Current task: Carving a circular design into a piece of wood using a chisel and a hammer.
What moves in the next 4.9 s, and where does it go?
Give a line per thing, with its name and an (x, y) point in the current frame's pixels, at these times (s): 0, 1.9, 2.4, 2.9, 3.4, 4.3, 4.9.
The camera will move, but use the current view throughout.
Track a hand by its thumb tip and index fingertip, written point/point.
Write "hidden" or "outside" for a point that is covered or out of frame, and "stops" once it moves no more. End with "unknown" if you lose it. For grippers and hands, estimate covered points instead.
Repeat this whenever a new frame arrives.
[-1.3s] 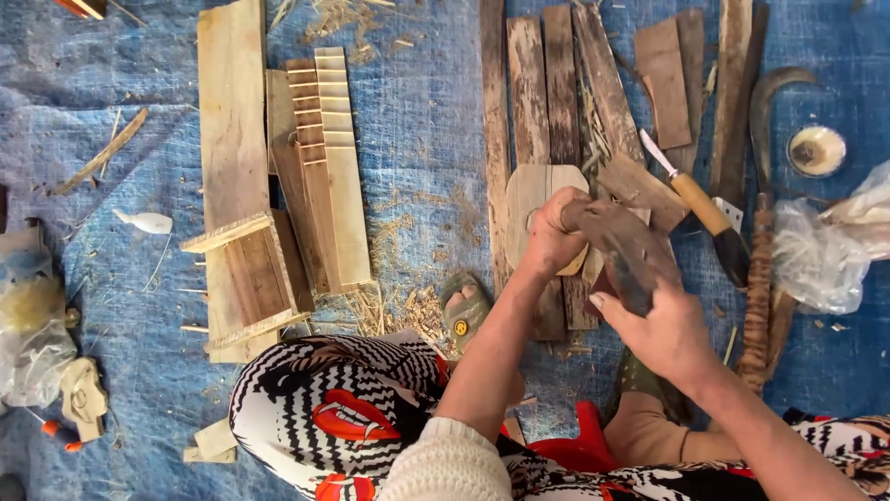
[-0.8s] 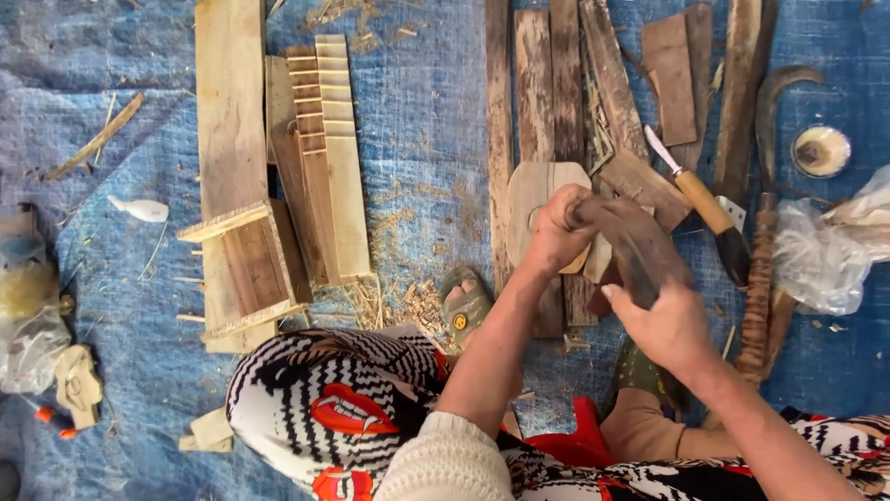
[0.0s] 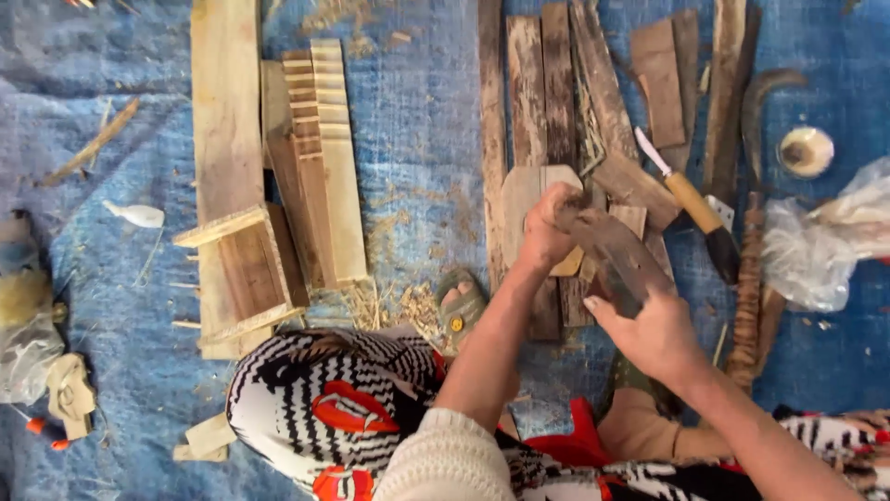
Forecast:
long chisel with a dark wooden handle: (566, 213) (563, 221) (582, 217) (573, 210) (593, 215) (595, 280) (616, 270)
dark claw hammer: (619, 262) (632, 260) (721, 301) (678, 226) (695, 241) stops
left hand: (587, 217)/(586, 199) (591, 218)/(582, 203) (600, 219)/(592, 210) (595, 222)/(588, 206) (628, 236)/(601, 179) (511, 239)/(498, 224) (558, 264)/(512, 208)
right hand: (597, 299)/(608, 263) (598, 264)/(617, 253) (720, 324)/(734, 333) (662, 252)/(689, 255) (588, 233)/(624, 190) (577, 247)/(580, 248) (585, 225)/(600, 207)

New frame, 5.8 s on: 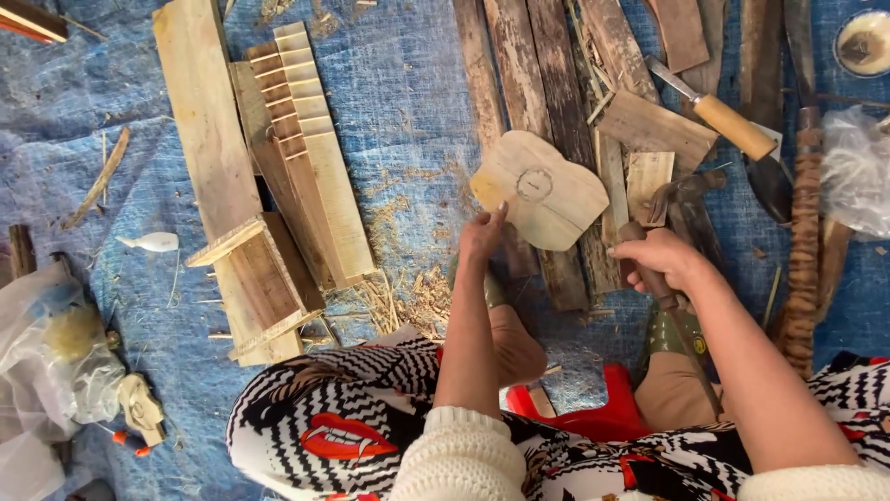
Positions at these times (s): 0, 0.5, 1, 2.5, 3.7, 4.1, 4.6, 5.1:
long chisel with a dark wooden handle: (659, 289) (662, 284) (668, 219) (586, 213) (558, 201) (586, 195) (587, 197) (576, 204)
left hand: (507, 205)/(493, 219) (531, 220)/(504, 225) (517, 217)/(504, 225) (533, 226)/(507, 228) stops
right hand: (616, 255)/(634, 259) (616, 241)/(631, 242) (640, 199)/(653, 198) (602, 229)/(616, 194) (555, 215)/(558, 189) (595, 209)/(605, 177) (602, 210)/(616, 176) (584, 224)/(591, 190)

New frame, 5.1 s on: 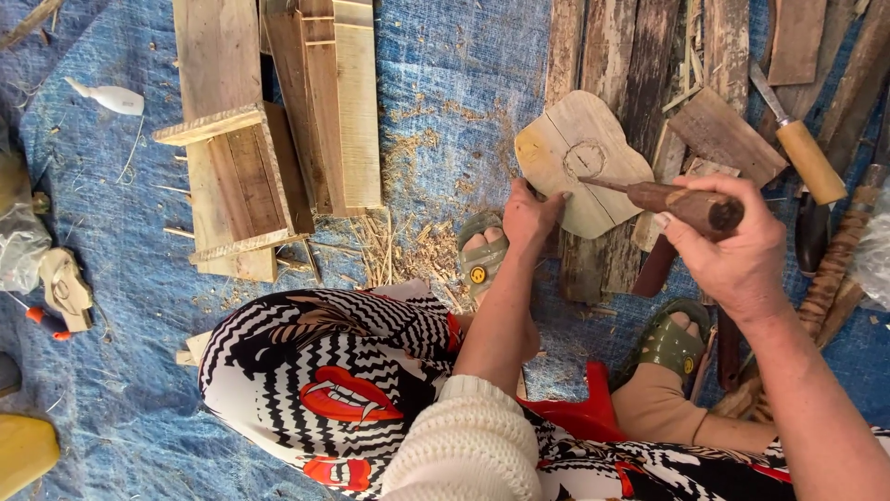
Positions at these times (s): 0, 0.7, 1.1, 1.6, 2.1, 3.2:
guitar-shaped wooden piece with a carved circle: (584, 163) (586, 163) (594, 186) stops
long chisel with a dark wooden handle: (667, 199) (637, 202) (653, 183) (631, 194) (652, 197) (638, 208)
dark claw hammer: (727, 341) (727, 341) (727, 341) (727, 341) (763, 280) (721, 277)
left hand: (564, 197)/(531, 190) (570, 205)/(536, 177) (639, 209)/(651, 140) (658, 217)/(642, 206) (679, 209)/(688, 197) (675, 218)/(677, 203)
right hand: (667, 224)/(696, 188) (623, 217)/(629, 183) (633, 208)/(649, 166) (627, 143)/(610, 136) (759, 215)/(780, 210) (707, 293)/(732, 257)

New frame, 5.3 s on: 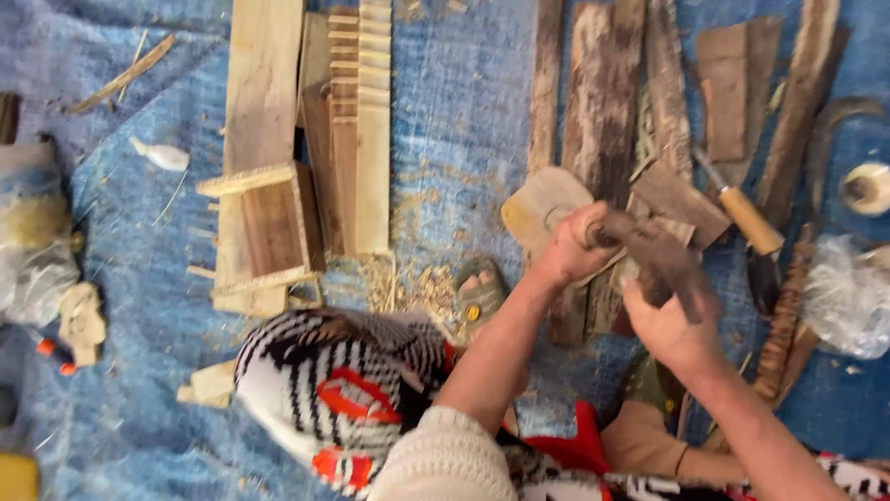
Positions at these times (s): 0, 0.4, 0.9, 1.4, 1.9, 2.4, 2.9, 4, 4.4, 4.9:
guitar-shaped wooden piece with a carved circle: (551, 216) (551, 216) (551, 216) (551, 216) (551, 216) (551, 216) (551, 216) (588, 244) (565, 223) (560, 233)
long chisel with a dark wooden handle: (599, 232) (603, 215) (585, 221) (602, 240) (605, 225) (597, 220) (597, 214) (639, 219) (639, 220) (634, 256)
dark claw hammer: (661, 264) (802, 290) (660, 312) (661, 282) (731, 343) (664, 242) (675, 252) (730, 285) stops
left hand: (622, 233)/(608, 220) (615, 232)/(611, 219) (601, 213)/(595, 212) (621, 247)/(615, 233) (621, 232)/(610, 226) (613, 234)/(611, 220) (621, 227)/(612, 213) (573, 244)/(590, 196) (525, 271)/(569, 195) (527, 262)/(562, 201)
right hand: (640, 266)/(635, 222) (719, 302)/(721, 282) (623, 309)/(618, 269) (635, 280)/(642, 243) (740, 325)/(759, 335) (632, 263)/(648, 223) (640, 246)/(649, 239) (611, 224)/(632, 213) (629, 222)/(646, 209) (669, 293)/(683, 262)

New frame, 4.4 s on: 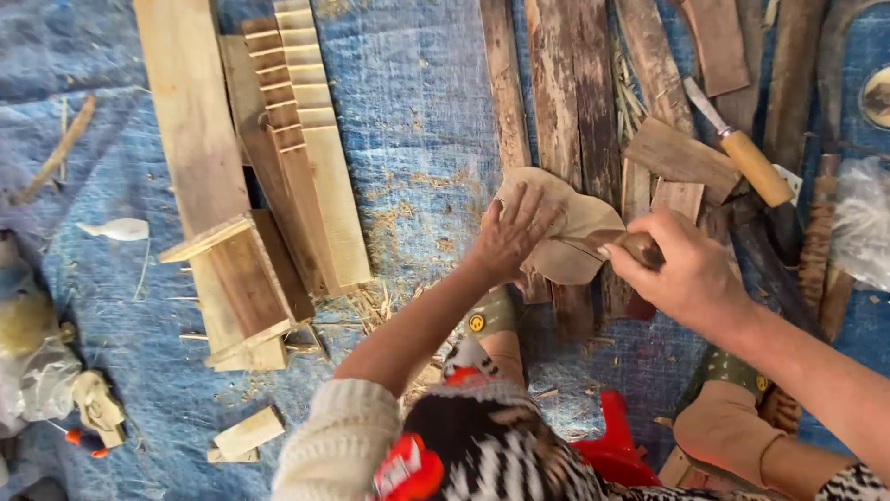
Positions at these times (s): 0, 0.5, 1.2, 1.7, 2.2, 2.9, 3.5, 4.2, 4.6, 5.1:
guitar-shaped wooden piece with a carved circle: (559, 227) (553, 212) (553, 220) (554, 221) (550, 217) stops
long chisel with a dark wooden handle: (630, 248) (637, 267) (613, 299) (607, 316) (631, 280) (629, 273) (615, 254) (621, 294) (620, 261) (621, 272)
left hand: (522, 285)/(557, 201) (526, 271)/(554, 201) (516, 271)/(548, 204) (522, 256)/(549, 205) (523, 259)/(551, 206) (521, 272)/(551, 204) (523, 267)/(550, 205) (517, 277)/(549, 204) (519, 276)/(549, 204) (523, 261)/(548, 205)
right hand: (618, 249)/(636, 234) (679, 309)/(693, 272) (640, 348)/(630, 298) (631, 372)/(628, 325) (674, 327)/(653, 280) (670, 306)/(652, 267) (651, 281)/(631, 244) (658, 344)/(643, 298) (657, 297)/(641, 256) (652, 308)/(637, 264)

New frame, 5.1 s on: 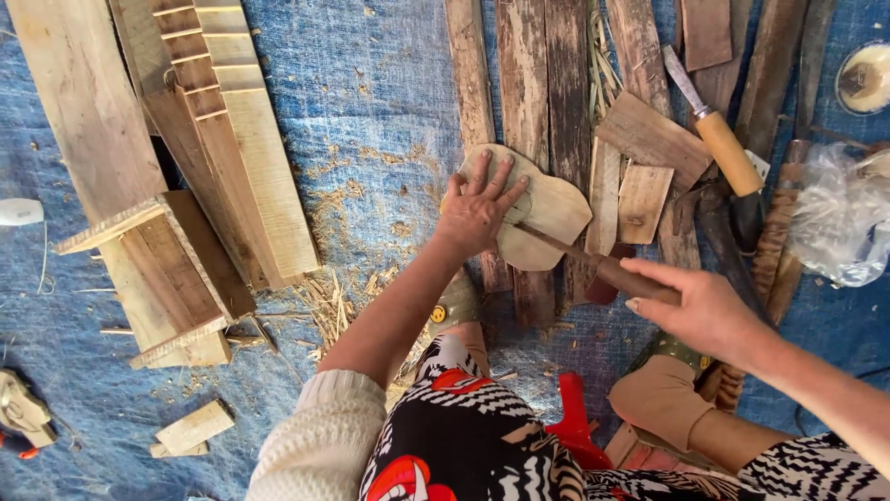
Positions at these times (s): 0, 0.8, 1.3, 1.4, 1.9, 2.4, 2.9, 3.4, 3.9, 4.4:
long chisel with a dark wooden handle: (605, 267) (596, 278) (590, 280) (592, 288) (592, 291) (578, 295) (589, 293) (630, 264) (593, 135) (576, 99)
left hand: (495, 238)/(524, 176) (487, 243)/(522, 176) (488, 252)/(520, 175) (491, 249)/(521, 177) (491, 237)/(522, 178) (492, 255)/(522, 181) (486, 252)/(522, 179) (497, 254)/(515, 175) (469, 201)/(452, 192) (476, 148)/(466, 143)
right hand: (637, 311)/(623, 258) (627, 326)/(617, 271) (620, 326)/(607, 279) (618, 336)/(607, 289) (620, 347)/(610, 296) (603, 345)/(594, 303) (619, 346)/(608, 295) (640, 325)/(659, 299) (580, 185)/(597, 182) (561, 148)/(579, 149)

